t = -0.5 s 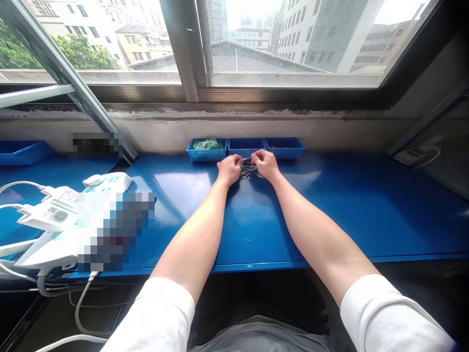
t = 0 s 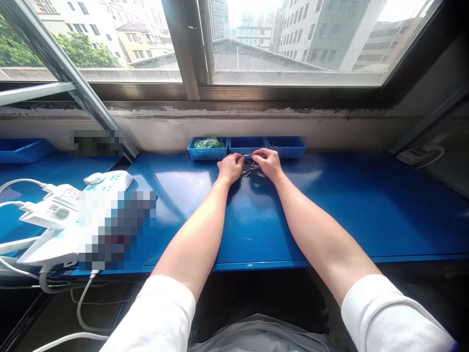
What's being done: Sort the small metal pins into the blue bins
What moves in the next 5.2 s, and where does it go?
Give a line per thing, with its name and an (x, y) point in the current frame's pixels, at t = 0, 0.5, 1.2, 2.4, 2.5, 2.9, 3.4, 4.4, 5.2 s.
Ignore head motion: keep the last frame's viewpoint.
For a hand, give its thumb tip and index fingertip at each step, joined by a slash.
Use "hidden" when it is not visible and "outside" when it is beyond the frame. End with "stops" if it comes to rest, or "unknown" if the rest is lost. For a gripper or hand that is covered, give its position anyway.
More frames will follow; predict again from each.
right hand: (255, 156)/(252, 156) (262, 158)/(270, 140) (250, 162)/(252, 155) (247, 166)/(247, 165) (246, 167)/(247, 165) (251, 164)/(248, 163) (250, 156)/(249, 156) (263, 155)/(274, 138) (247, 166)/(247, 166)

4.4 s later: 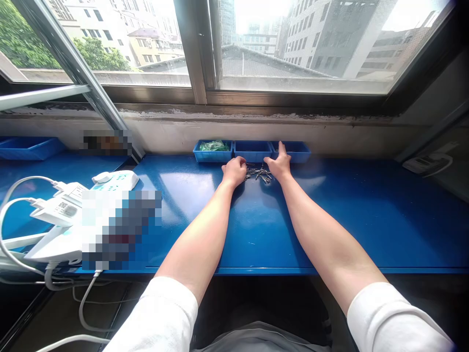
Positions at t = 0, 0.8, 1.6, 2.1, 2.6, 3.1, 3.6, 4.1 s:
right hand: (267, 159)/(279, 143) (251, 170)/(251, 169) (256, 157)/(256, 167) (254, 155)/(253, 159) (254, 161)/(260, 148) (257, 161)/(259, 153) (252, 169)/(251, 169) (252, 168)/(251, 170)

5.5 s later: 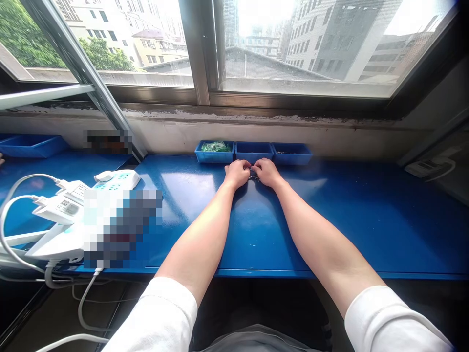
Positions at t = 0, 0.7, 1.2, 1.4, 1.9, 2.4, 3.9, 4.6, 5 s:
right hand: (253, 167)/(253, 171) (256, 156)/(256, 162) (267, 155)/(270, 148) (269, 157)/(278, 147) (262, 161)/(263, 158) (251, 171)/(252, 170) (252, 160)/(253, 160) (254, 158)/(253, 161) (254, 161)/(259, 149)

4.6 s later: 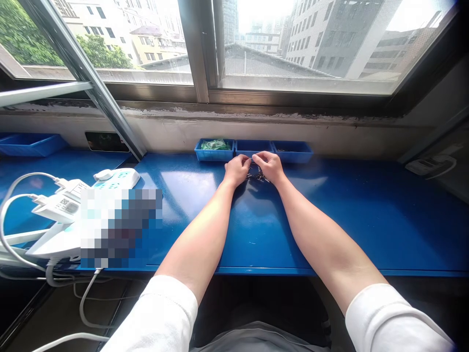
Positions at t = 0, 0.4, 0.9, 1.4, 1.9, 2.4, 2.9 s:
right hand: (254, 156)/(253, 159) (254, 159)/(259, 148) (255, 164)/(256, 161) (253, 169)/(251, 169) (254, 168)/(256, 168) (254, 163)/(252, 165) (254, 155)/(255, 167)

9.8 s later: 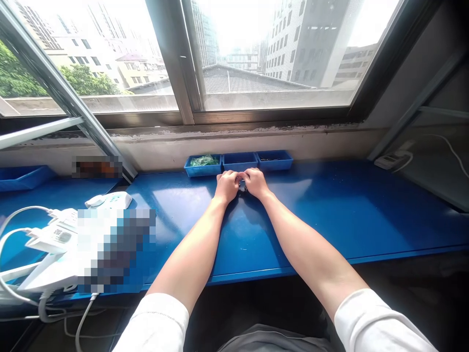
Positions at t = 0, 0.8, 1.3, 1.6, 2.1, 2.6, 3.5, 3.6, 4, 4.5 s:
small metal pin: (242, 175) (244, 165) (265, 156) hidden hidden hidden hidden hidden hidden hidden
small metal pin: hidden hidden hidden hidden (244, 181) (244, 179) (240, 174) (240, 173) (242, 169) hidden
left hand: (240, 177)/(242, 176) (230, 176)/(230, 168) (230, 180)/(231, 176) (237, 180)/(233, 175) (241, 184)/(240, 182) (242, 183)/(239, 179) (237, 175)/(241, 175) (236, 175)/(240, 175) (235, 175)/(234, 171) (236, 180)/(232, 177)
right hand: (242, 173)/(241, 178) (247, 174)/(244, 167) (255, 174)/(263, 158) (255, 175)/(256, 167) (246, 180)/(246, 182) (245, 179)/(247, 179) (242, 172)/(243, 172) (243, 173)/(242, 173) (247, 172)/(245, 168) (252, 174)/(259, 159)

